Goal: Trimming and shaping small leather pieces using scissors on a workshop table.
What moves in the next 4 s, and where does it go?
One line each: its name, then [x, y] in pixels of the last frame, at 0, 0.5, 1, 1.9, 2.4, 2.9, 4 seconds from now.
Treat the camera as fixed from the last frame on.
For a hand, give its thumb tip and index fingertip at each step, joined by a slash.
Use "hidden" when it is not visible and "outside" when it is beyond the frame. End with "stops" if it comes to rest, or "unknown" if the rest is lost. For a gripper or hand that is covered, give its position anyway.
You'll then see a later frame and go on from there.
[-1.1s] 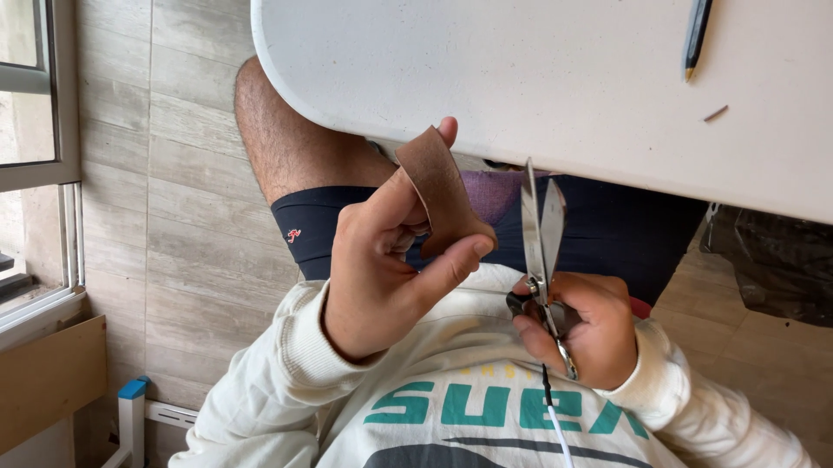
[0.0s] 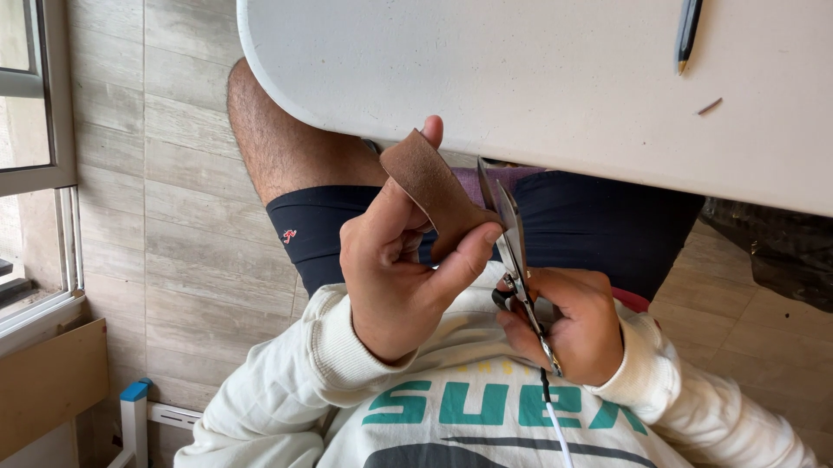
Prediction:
brown leather piece: [436, 192] [432, 192] [431, 195] [428, 194] [453, 201] [465, 207] [452, 196]
large metal scissors: [514, 274] [513, 276] [512, 278] [513, 281] [571, 263] [620, 226] [539, 276]
left hand: [500, 224]/[428, 127] [496, 226]/[425, 126] [494, 225]/[423, 129] [492, 226]/[422, 127] [506, 253]/[456, 135] [512, 268]/[475, 143] [478, 244]/[455, 126]
right hand: [504, 311]/[505, 296] [502, 312]/[506, 297] [503, 313]/[504, 299] [504, 314]/[510, 307] [526, 302]/[529, 265] [527, 269]/[546, 223] [525, 325]/[518, 293]

